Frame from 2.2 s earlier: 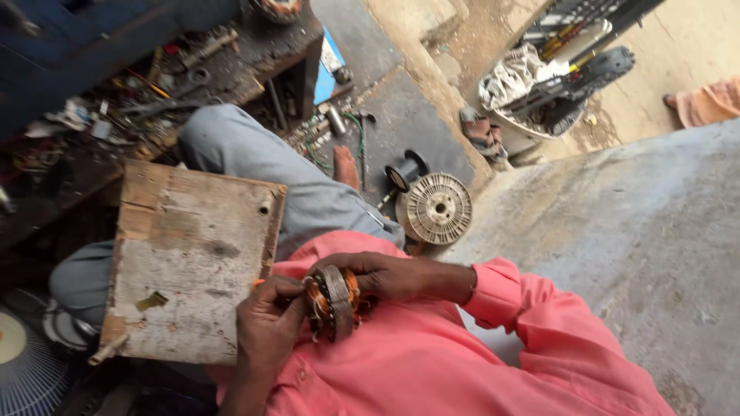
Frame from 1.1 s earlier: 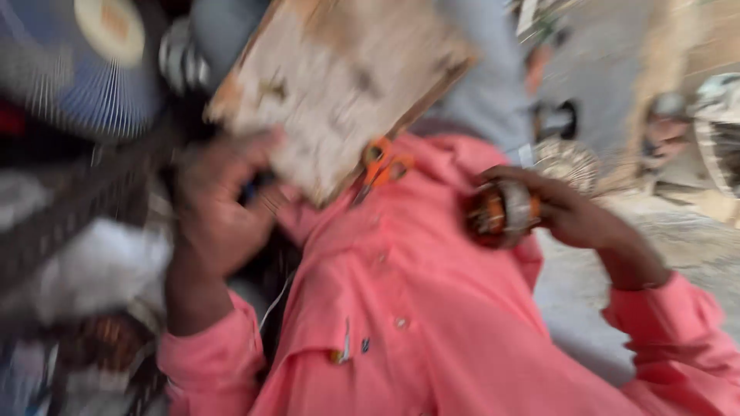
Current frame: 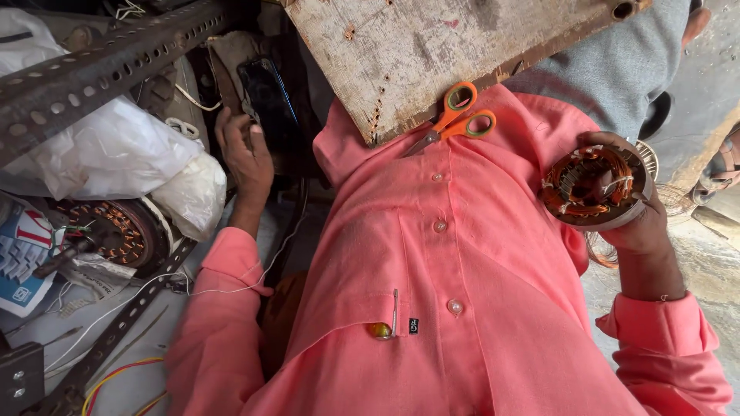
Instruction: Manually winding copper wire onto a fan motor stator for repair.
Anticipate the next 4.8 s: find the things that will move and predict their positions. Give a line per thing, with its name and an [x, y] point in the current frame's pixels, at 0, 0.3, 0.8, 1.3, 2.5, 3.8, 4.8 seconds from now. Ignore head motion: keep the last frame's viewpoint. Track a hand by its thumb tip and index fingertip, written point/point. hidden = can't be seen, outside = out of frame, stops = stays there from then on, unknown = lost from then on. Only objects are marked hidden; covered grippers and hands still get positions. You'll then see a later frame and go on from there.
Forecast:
left hand: [256, 126]/[248, 117] [272, 134]/[244, 111] [273, 137]/[233, 108] [257, 126]/[227, 98] [256, 134]/[232, 89] [260, 119]/[247, 91] [270, 135]/[264, 124]
right hand: [607, 176]/[593, 146] [597, 172]/[587, 142] [597, 173]/[588, 141] [604, 172]/[592, 142] [592, 186]/[586, 137] [598, 178]/[587, 136] [608, 167]/[590, 137]

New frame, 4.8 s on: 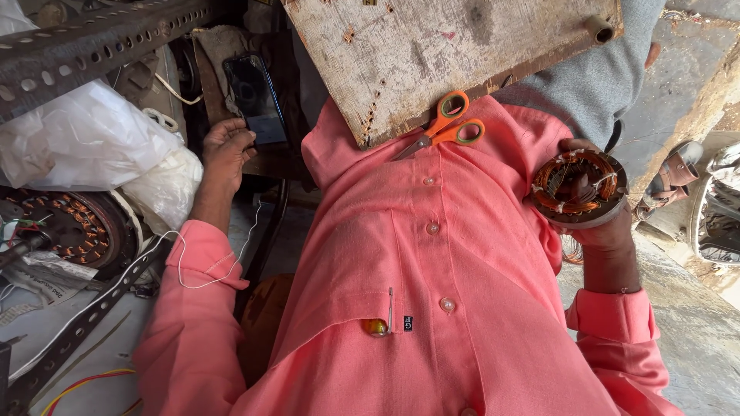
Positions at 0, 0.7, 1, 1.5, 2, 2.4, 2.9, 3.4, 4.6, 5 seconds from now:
fan motor stator with copper windings: [579, 187] [564, 206] [601, 246] [631, 254] [605, 247] [613, 234] [574, 175] [518, 188] [521, 170] [520, 160]
loop of copper wire strands: [572, 251] [585, 261] hidden hidden hidden hidden [731, 286] [669, 296] [648, 243] [680, 212]
left hand: [251, 133]/[245, 122] [258, 110]/[244, 74] [491, 171]/[506, 140] [641, 225]/[692, 204] [618, 205]/[643, 199] [621, 215]/[695, 155] [570, 159]/[587, 166] [527, 186]/[543, 173] [532, 169]/[565, 125] [532, 158]/[555, 111]
right hand: [584, 176]/[567, 148] [548, 233]/[570, 166] [627, 258]/[600, 190] [624, 266]/[609, 180] [597, 243]/[588, 176] [616, 226]/[611, 156] [612, 205]/[611, 182] [538, 241]/[567, 201] [547, 232]/[570, 208] [673, 230]/[729, 208]

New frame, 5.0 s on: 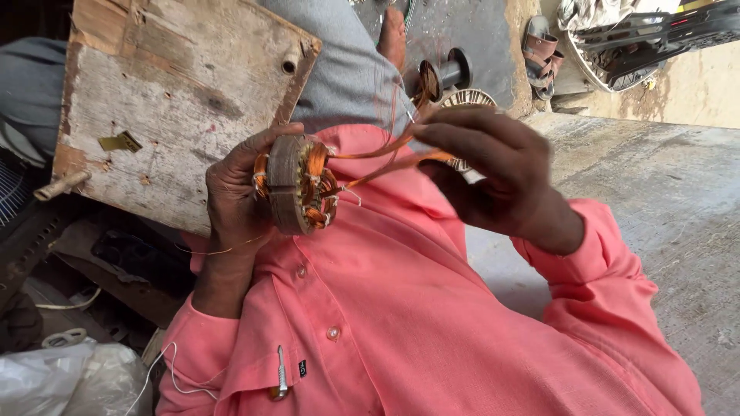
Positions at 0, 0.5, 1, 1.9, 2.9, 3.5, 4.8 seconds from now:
fan motor stator with copper windings: [295, 185] [282, 187] [262, 177] [231, 145] [214, 172] [224, 190] [271, 212]
loop of copper wire strands: [410, 144] [395, 161] [428, 147] [416, 114] [391, 119] [376, 152] [408, 149]
left hand: [300, 178]/[290, 130] [287, 167]/[287, 133] [251, 188]/[259, 133] [234, 142]/[226, 114] [218, 163]/[199, 129] [197, 183]/[204, 133] [275, 198]/[260, 162]
right hand: [426, 155]/[428, 121] [390, 166]/[393, 153] [470, 122]/[476, 114] [539, 103]/[476, 116] [520, 99]/[501, 127] [486, 101]/[463, 130] [521, 80]/[509, 109]

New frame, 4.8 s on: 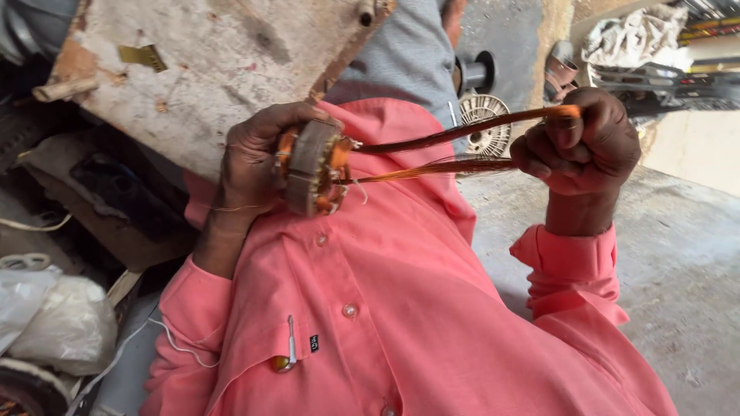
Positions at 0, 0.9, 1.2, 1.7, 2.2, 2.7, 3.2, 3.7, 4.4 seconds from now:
fan motor stator with copper windings: [312, 169] [370, 159] [364, 158] [376, 149] [378, 126] [365, 120] [364, 112] stops
loop of copper wire strands: [462, 144] [435, 138] [464, 143] [501, 132] [464, 122] [468, 119] [456, 122] [465, 121] [488, 113]
left hand: [320, 156]/[316, 114] [352, 136]/[367, 121] [351, 141]/[359, 120] [354, 132]/[377, 110] [349, 133]/[374, 110] [393, 151]/[370, 154] [388, 145]/[363, 157] [387, 150]/[366, 154] [381, 146]/[364, 157]
right hand: [600, 106]/[580, 132] [488, 93]/[488, 108] [564, 103]/[547, 123] [625, 115]/[584, 124] [564, 78]/[540, 90] [561, 74]/[543, 89] [469, 131]/[475, 107] [454, 160]/[460, 126] [407, 160]/[406, 130]

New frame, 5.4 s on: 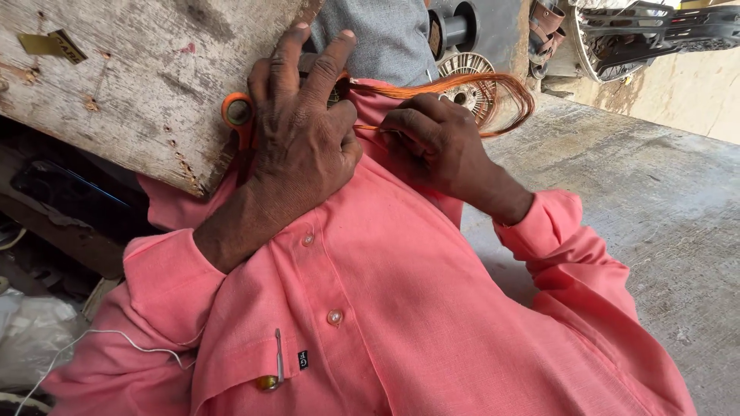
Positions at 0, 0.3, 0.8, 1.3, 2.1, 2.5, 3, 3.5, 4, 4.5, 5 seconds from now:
fan motor stator with copper windings: [314, 92] [312, 89] [304, 106] [304, 106] [304, 106] [304, 106] [304, 106] [304, 106] [304, 106] [309, 114] [350, 123]
loop of copper wire strands: [457, 99] [460, 92] [465, 85] [457, 91] [449, 112] [443, 114] [444, 117] [443, 125] [406, 123] [472, 100] [491, 90]
left hand: [344, 127]/[328, 137] [342, 127]/[330, 132] [376, 108]/[358, 103] [386, 137]/[393, 139] [390, 144]/[386, 153] [398, 152]/[391, 158] [384, 158]/[381, 165] [384, 161]/[391, 168] [311, 150]/[327, 98] [295, 126]/[327, 59] [344, 142]/[399, 67]
right hand: [383, 146]/[385, 129] [385, 146]/[387, 123] [422, 136]/[426, 126] [441, 136]/[439, 125] [453, 157]/[452, 137] [493, 127]/[488, 122] [498, 120]/[491, 114] [458, 145]/[463, 62] [411, 114]/[399, 92] [362, 124]/[363, 81] [396, 112]/[390, 90]

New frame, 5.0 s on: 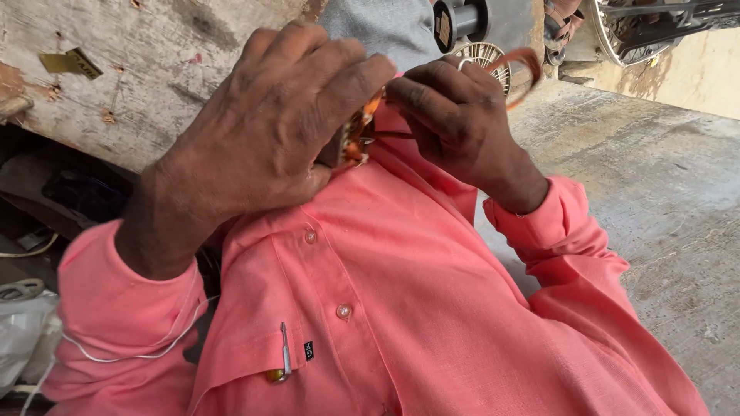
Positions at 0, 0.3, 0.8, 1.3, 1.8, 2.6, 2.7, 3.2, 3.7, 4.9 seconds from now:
fan motor stator with copper windings: [345, 121] [389, 107] [426, 96] [434, 89] [449, 112] [419, 101] [403, 99] [467, 50] [507, 33] [417, 114]
loop of copper wire strands: [491, 83] [429, 95] hidden hidden hidden hidden hidden hidden hidden hidden
left hand: [342, 140]/[392, 63] [371, 126]/[431, 30] [364, 144]/[346, 28] [396, 112]/[412, 57] [346, 152]/[342, 142] [395, 97]/[382, 100] [377, 101]/[364, 98] outside [138, 232]/[114, 234] [384, 134]/[371, 67]
right hand: [396, 107]/[388, 86] [410, 93]/[409, 49] [416, 85]/[412, 71] [426, 90]/[419, 60] [464, 82]/[417, 75] [406, 113]/[398, 71] [394, 100]/[385, 69] [450, 56]/[449, 39] [549, 7]/outside [414, 104]/[411, 77]

